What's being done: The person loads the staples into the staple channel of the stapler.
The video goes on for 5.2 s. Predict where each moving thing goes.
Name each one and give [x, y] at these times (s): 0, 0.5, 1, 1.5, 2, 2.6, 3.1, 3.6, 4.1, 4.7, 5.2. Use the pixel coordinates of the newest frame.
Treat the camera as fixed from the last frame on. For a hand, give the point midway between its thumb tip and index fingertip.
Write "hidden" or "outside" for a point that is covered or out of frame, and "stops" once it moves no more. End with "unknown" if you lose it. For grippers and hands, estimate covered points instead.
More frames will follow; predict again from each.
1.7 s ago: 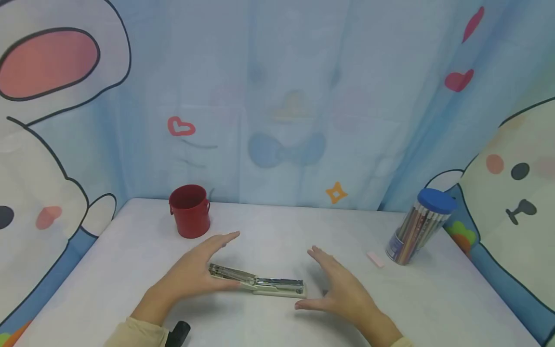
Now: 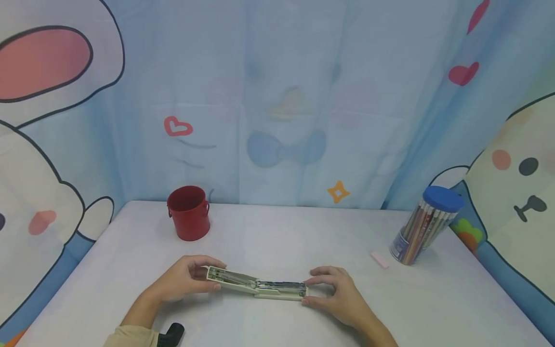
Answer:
silver strip of staples: hidden hidden hidden [334, 295] [334, 296] [333, 296] [333, 296] [331, 292] [322, 283] [304, 285] [302, 285]
right hand: [317, 288] [319, 288] [336, 285] [343, 290] [342, 292] [341, 292] [340, 294] [340, 291] [330, 279] [313, 283] [311, 284]

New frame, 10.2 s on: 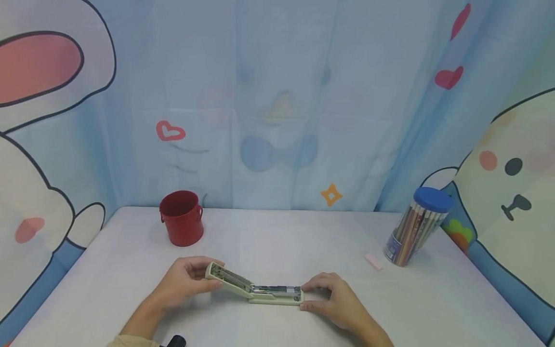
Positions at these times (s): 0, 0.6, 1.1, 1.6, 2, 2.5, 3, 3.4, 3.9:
pale green stapler: [254, 290] [263, 288] [282, 288] stops
left hand: [240, 271] [266, 262] [305, 278] [309, 282] stops

